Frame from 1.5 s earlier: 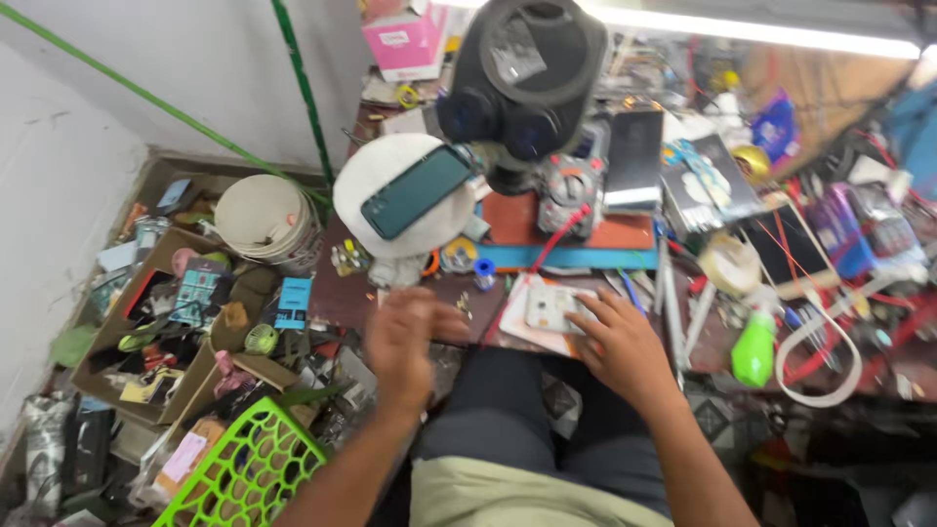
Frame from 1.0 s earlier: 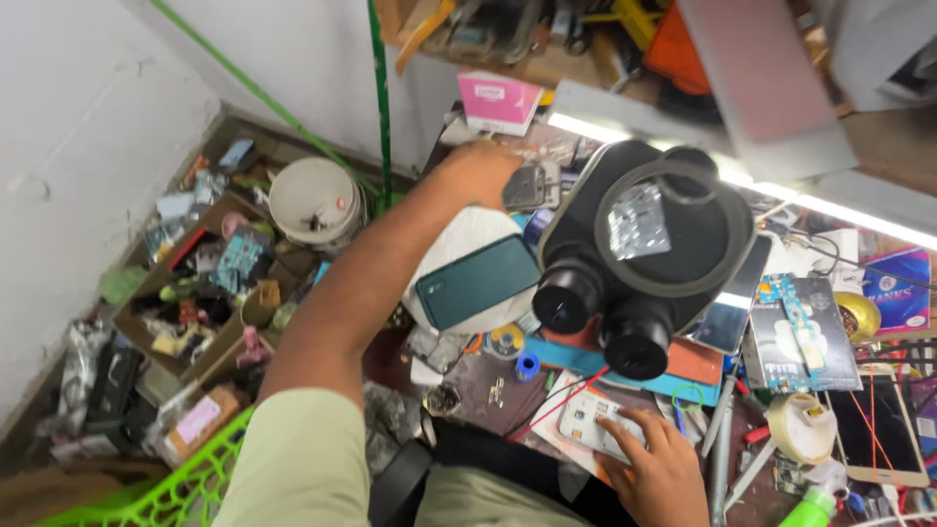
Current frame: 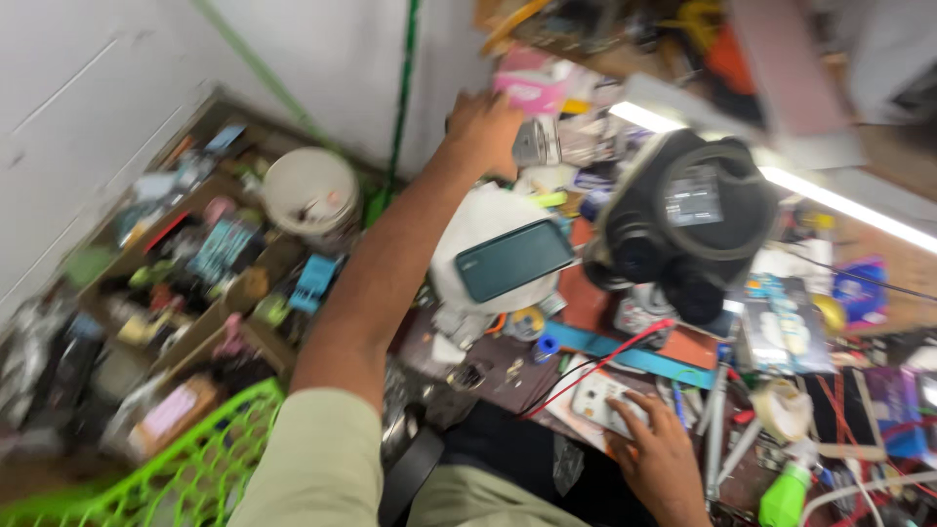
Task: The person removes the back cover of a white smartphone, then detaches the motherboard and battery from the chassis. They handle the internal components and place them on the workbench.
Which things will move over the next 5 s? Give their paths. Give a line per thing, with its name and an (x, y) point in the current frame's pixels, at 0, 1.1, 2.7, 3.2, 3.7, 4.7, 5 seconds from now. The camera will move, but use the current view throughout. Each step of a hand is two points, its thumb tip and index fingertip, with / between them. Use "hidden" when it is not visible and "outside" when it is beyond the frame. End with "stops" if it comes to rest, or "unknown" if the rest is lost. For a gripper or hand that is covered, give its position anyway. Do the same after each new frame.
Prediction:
pink sheet and orange case stack: (779, 70) (779, 70) (782, 39) outside outside (848, 93) (848, 93)
left hand: (513, 173)/(516, 120) (594, 418)/(592, 415) (703, 64)/(765, 13) unknown
right hand: (605, 437)/(609, 398) (589, 424)/(594, 387) (591, 421)/(608, 384) (595, 422)/(609, 385) (591, 421)/(605, 386) stops

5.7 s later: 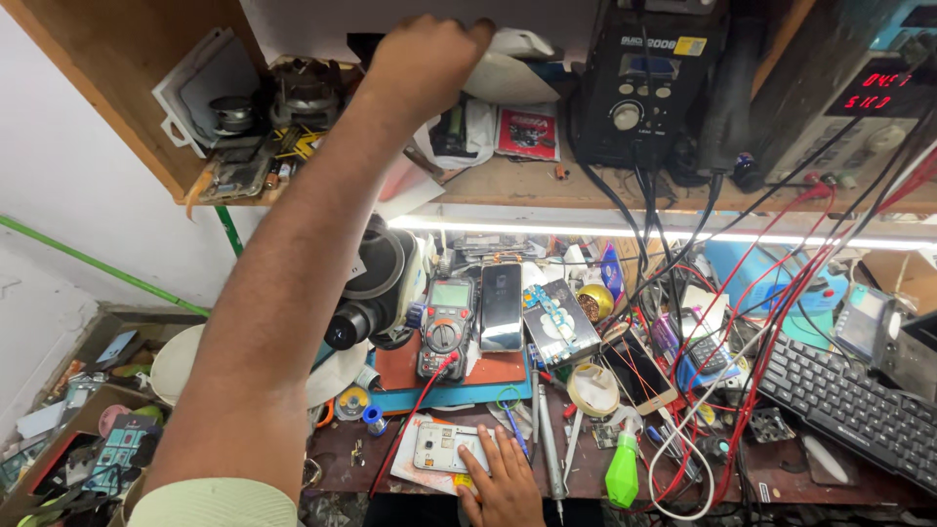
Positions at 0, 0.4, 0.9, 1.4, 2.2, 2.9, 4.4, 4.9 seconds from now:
black tablet panel: (369, 48) (351, 41) (423, 75) (423, 75) hidden hidden hidden hidden
bundle of white papers and packaging: (512, 67) (493, 49) (539, 125) (524, 137) hidden hidden hidden hidden
left hand: (462, 51)/(488, 23) (436, 17)/outside (521, 184)/(537, 171) (445, 453)/(477, 424) (462, 471)/(460, 438) (458, 472)/(456, 442) (464, 472)/(460, 441) (467, 472)/(463, 441)
right hand: (454, 484)/(458, 440) (455, 483)/(460, 439) (459, 489)/(463, 446) (457, 492)/(464, 451) (462, 494)/(469, 446) (457, 499)/(467, 452) (463, 512)/(471, 460) (466, 508)/(473, 460)

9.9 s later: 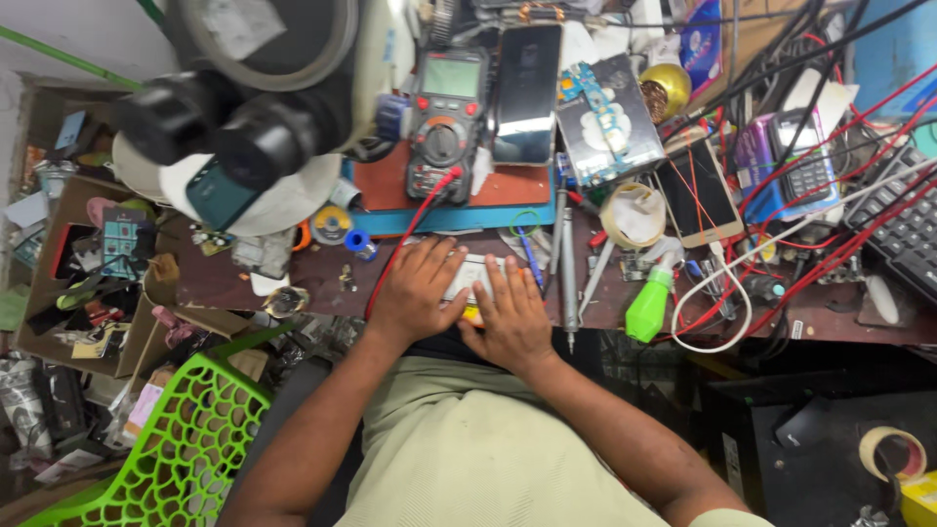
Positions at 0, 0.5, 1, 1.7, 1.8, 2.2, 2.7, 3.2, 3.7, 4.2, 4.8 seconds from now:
left hand: (468, 289)/(461, 248) (466, 299)/(455, 274) (460, 292)/(457, 266) (427, 304)/(438, 269) (431, 306)/(439, 264) (470, 320)/(462, 261) (462, 319)/(464, 267) (468, 314)/(470, 263) (462, 310)/(463, 300) (457, 301)/(456, 291) (454, 322)/(461, 315)
right hand: (462, 317)/(475, 274) (469, 305)/(481, 264) (473, 302)/(491, 268) (476, 326)/(512, 317) (486, 331)/(516, 322) (477, 312)/(482, 295) (476, 317)/(482, 311) (559, 258)/(576, 235) (483, 313)/(498, 290) (519, 319)/(517, 299) (466, 326)/(468, 297)

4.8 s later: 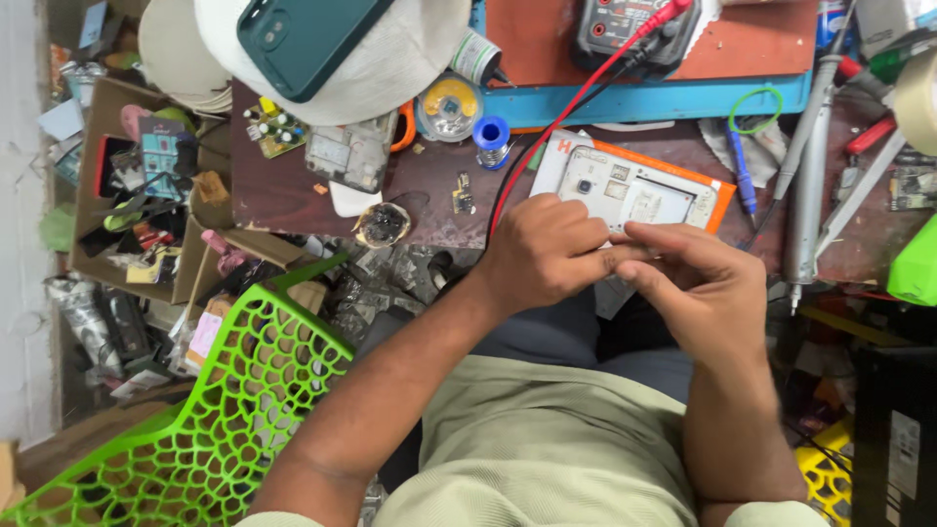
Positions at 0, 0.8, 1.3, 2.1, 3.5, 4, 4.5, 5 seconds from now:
white smartphone: (634, 198) (634, 198) (652, 195) (651, 197) (648, 198) (658, 207) (700, 209) (740, 216)
left hand: (618, 259)/(632, 249) (557, 218)/(558, 215) (602, 224)/(576, 220) (619, 223)/(585, 208) (617, 224)/(585, 201) (556, 237)/(549, 227) (567, 237)/(563, 223) (577, 240)/(577, 219)
right hand: (623, 265)/(631, 223) (810, 164)/(835, 137) (629, 263)/(659, 187) (649, 268)/(663, 205) (649, 269)/(668, 197) (655, 258)/(703, 182) (677, 254)/(804, 229) (679, 263)/(913, 297)

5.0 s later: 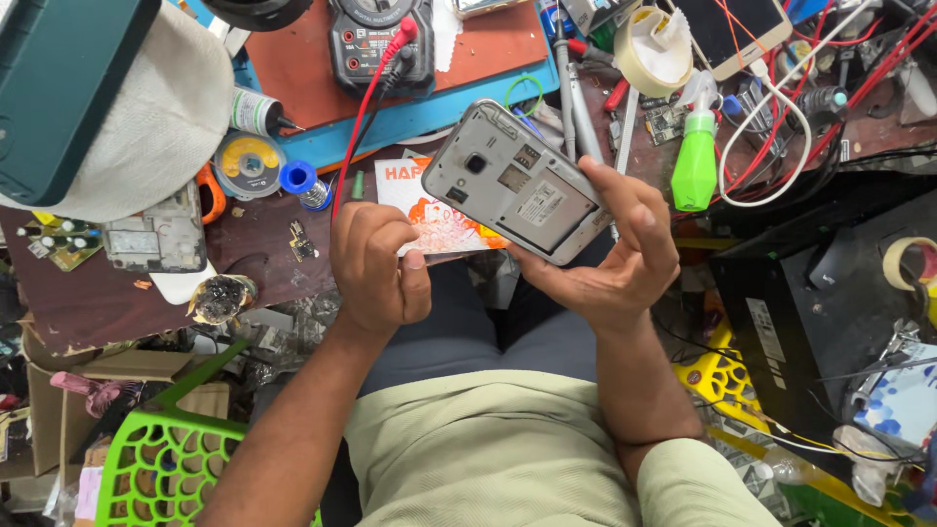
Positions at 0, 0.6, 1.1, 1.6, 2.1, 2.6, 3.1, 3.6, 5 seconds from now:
white smartphone: (517, 183) (463, 209) (453, 224) (444, 213) (446, 206) (447, 206) (471, 245) (479, 275) (462, 233)
left hand: (418, 247)/(410, 228) (466, 277)/(380, 159) (484, 253)/(384, 190) (463, 239)/(386, 165) (463, 232)/(382, 159) (424, 202)/(363, 157) (520, 300)/(486, 237) (525, 313)/(460, 245) (505, 249)/(415, 209)
right hand: (510, 238)/(644, 205) (528, 211)/(460, 215) (516, 252)/(483, 225) (514, 248)/(488, 237) (518, 237)/(484, 226) (540, 229)/(492, 202) (527, 265)/(509, 229) (532, 282)/(492, 247) (509, 249)/(471, 212)

